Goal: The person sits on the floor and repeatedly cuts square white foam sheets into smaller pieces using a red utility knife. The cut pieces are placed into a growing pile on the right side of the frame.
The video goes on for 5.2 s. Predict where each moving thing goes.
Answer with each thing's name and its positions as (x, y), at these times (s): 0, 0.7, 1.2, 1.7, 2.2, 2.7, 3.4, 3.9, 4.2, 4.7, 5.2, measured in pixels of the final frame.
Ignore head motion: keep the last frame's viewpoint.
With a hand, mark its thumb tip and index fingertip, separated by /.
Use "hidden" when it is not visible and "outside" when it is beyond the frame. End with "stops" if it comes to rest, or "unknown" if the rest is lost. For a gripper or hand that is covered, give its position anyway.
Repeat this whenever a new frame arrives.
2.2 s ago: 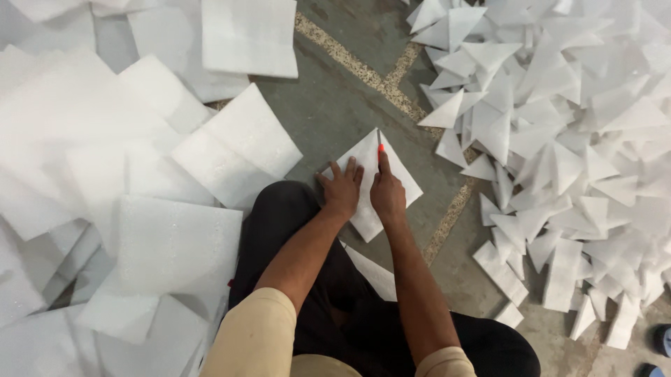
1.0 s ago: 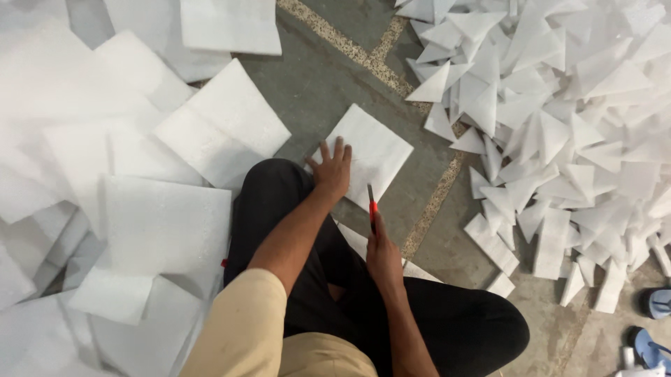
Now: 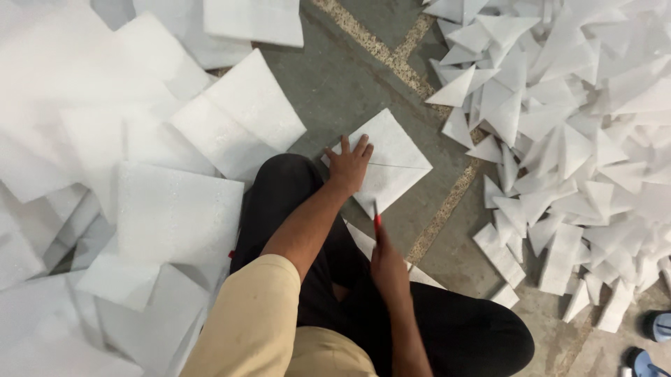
red utility knife: (377, 221) (389, 154) (383, 189) (383, 228) (391, 152) (385, 199) (430, 206) (426, 206) (419, 205) (409, 220) (402, 255)
white foam square: (380, 163) (380, 167) (382, 167) (377, 158) (382, 167) (385, 163) (396, 179) (406, 192) (408, 190) (382, 219) (381, 247)
left hand: (360, 171)/(371, 143) (363, 192)/(368, 148) (366, 192)/(368, 150) (364, 176)/(365, 170) (367, 169)/(372, 153) (367, 170)/(375, 150) (374, 165)/(372, 138) (410, 179)/(403, 164) (409, 209)/(405, 183) (386, 195)/(388, 180) (383, 244)/(387, 232)
right hand: (378, 245)/(381, 221) (385, 178)/(394, 156) (381, 207)/(384, 183) (380, 255)/(390, 229) (386, 176)/(396, 153) (382, 224)/(387, 198) (410, 216)/(411, 211) (412, 208)/(408, 210) (402, 213)/(398, 201) (389, 229)/(387, 223) (388, 261)/(407, 242)

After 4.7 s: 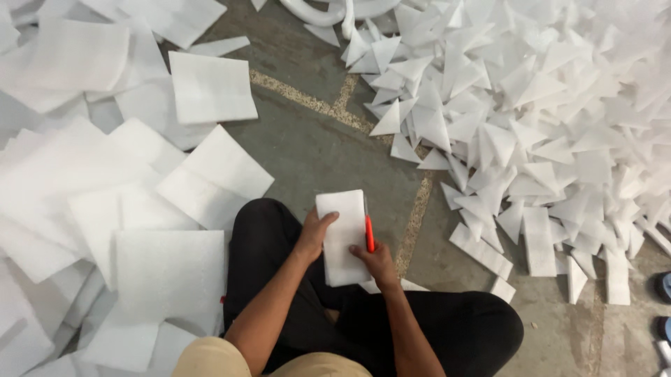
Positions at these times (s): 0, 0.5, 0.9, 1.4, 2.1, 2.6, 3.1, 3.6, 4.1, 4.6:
red utility knife: (369, 232) (363, 259) (369, 251) (367, 257) (425, 245) (403, 240) (408, 240) (399, 239) (427, 237) (421, 236)
white foam square: (344, 237) (346, 260) (353, 253) (357, 262) hidden hidden hidden hidden hidden hidden
white foam square: (215, 180) (215, 180) (215, 180) (215, 180) (215, 180) (256, 130) (344, 175) (361, 171) (361, 171) (355, 171)
thin white foam sliver: hidden hidden hidden hidden hidden hidden hidden (328, 232) (372, 218) hidden
left hand: (338, 213)/(339, 202) (348, 257)/(352, 248) (354, 256)/(346, 233) (362, 284)/(362, 254) (353, 172)/(351, 133) (235, 130)/(211, 111) (332, 195)/(320, 190) (323, 220)/(322, 216) (361, 226)/(359, 225) (347, 201)/(356, 182)
right hand: (352, 244)/(352, 241) (353, 268)/(363, 246) (363, 262)/(378, 249) (365, 271)/(375, 258) (408, 247)/(413, 244) (390, 250)/(397, 243) (395, 249)/(400, 239) (390, 249)/(397, 238) (414, 245)/(422, 232) (407, 244)/(416, 234)

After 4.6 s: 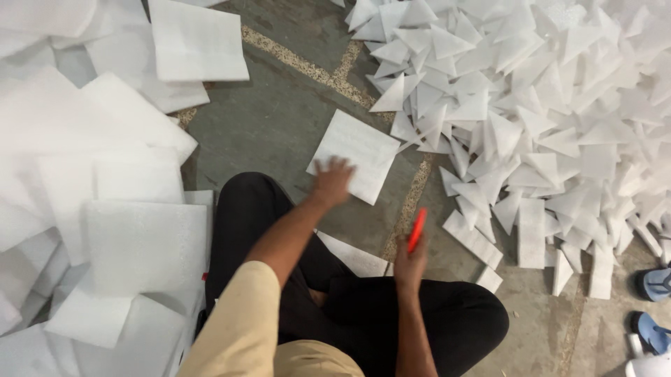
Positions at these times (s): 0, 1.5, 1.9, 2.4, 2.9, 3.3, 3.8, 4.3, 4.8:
red utility knife: (417, 229) (350, 171) (327, 144) (327, 166) (338, 240) (334, 168) (334, 145) (338, 247) (335, 160)
white foam square: (353, 156) (329, 176) (330, 179) (329, 178) (332, 173) stops
left hand: (343, 188)/(354, 168) (315, 204)/(314, 159) (312, 203)/(314, 160) (313, 196)/(314, 159) (323, 194)/(323, 185) (314, 184)/(317, 161) (318, 181)/(320, 163) (320, 203)/(317, 170) (324, 205)/(319, 163)
right hand: (402, 237)/(412, 226) (350, 191)/(358, 168) (328, 168)/(330, 143) (329, 183)/(326, 159) (340, 265)/(345, 240) (333, 191)/(338, 168) (336, 167)/(337, 148) (342, 272)/(345, 244) (335, 181)/(339, 159)

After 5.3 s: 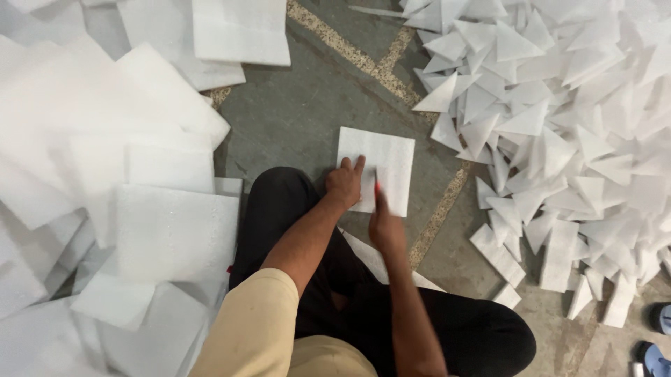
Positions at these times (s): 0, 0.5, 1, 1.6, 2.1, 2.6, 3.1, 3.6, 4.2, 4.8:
red utility knife: (377, 190) (376, 233) (383, 156) (373, 239) (426, 213) (424, 213) (418, 211) (399, 247) (457, 249) (489, 262)
white foam square: (374, 172) (376, 164) (377, 171) (375, 170) (391, 186) (401, 204) (397, 201) (385, 231) (362, 204) (552, 195)
left hand: (360, 200)/(360, 156) (360, 176)/(360, 174) (362, 193)/(366, 153) (363, 191)/(366, 153) (369, 173)/(369, 154) (397, 196)/(401, 171) (392, 197)/(395, 187) (390, 215)/(389, 192) (370, 206)/(357, 182) (555, 218)/(563, 157)
right hand: (376, 204)/(378, 181) (375, 259)/(383, 233) (380, 180)/(388, 157) (372, 267)/(377, 240) (410, 225)/(411, 222) (411, 213)/(407, 213) (401, 216)/(401, 207) (382, 249)/(397, 239) (428, 252)/(437, 244) (477, 258)/(469, 250)

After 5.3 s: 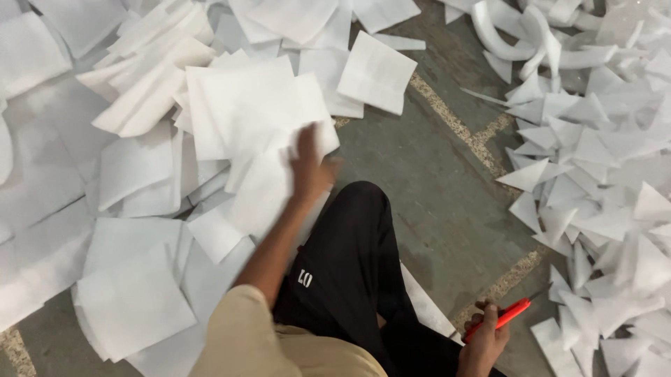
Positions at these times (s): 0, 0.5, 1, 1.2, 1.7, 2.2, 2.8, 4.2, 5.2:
red utility knife: (507, 315) (497, 299) (496, 303) (487, 299) (458, 266) (457, 216) (455, 213) (538, 323) (452, 237)
white foam square: (267, 194) (326, 170) (441, 215) (438, 219) (437, 223) (440, 228) (439, 230) (435, 224) (446, 236)
white foam rectangle: hidden hidden hidden hidden hidden hidden hidden (533, 275) outside
left hand: (342, 156)/(315, 119) (314, 138)/(296, 116) (433, 254)/(451, 244) (430, 251)/(446, 241) (419, 247)/(437, 218) (424, 232)/(436, 217) (424, 232)/(436, 218) (426, 253)/(445, 228) (430, 230)/(441, 217)
right hand: (493, 306)/(487, 303) (474, 299)/(475, 296) (472, 309)/(485, 300) (466, 307)/(479, 295) (443, 285)/(465, 267) (445, 237)/(461, 219) (445, 230)/(458, 214) (515, 316)/(511, 323) (438, 253)/(457, 234)

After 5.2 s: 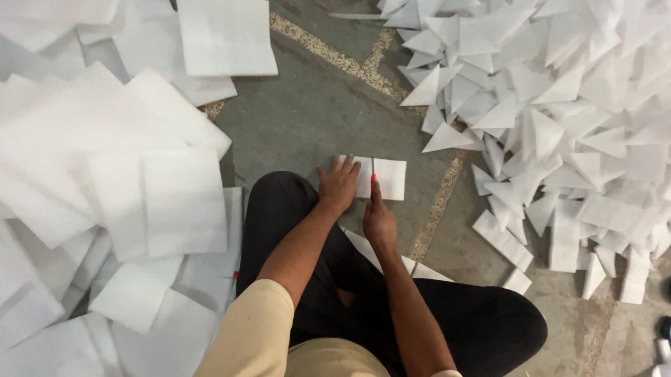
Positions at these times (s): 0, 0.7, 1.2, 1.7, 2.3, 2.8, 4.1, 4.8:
red utility knife: (374, 180) (372, 229) (369, 176) (367, 208) (382, 229) (375, 181) (426, 219) (427, 223)
white foam square: (369, 178) (370, 177) (372, 169) (375, 169) (379, 174) (383, 188) (384, 209) (395, 223)
left hand: (352, 180)/(357, 161) (354, 193)/(358, 162) (352, 176)/(354, 164) (352, 180)/(355, 165) (356, 168)/(365, 155) (357, 174)/(359, 167) (356, 192)/(352, 169) (385, 219)/(385, 200)
right hand: (368, 202)/(377, 176) (371, 253)/(378, 227) (365, 200)/(373, 176) (367, 230)/(371, 205) (378, 258)/(388, 233) (371, 207)/(380, 182) (407, 224)/(410, 228) (405, 227)/(405, 237)

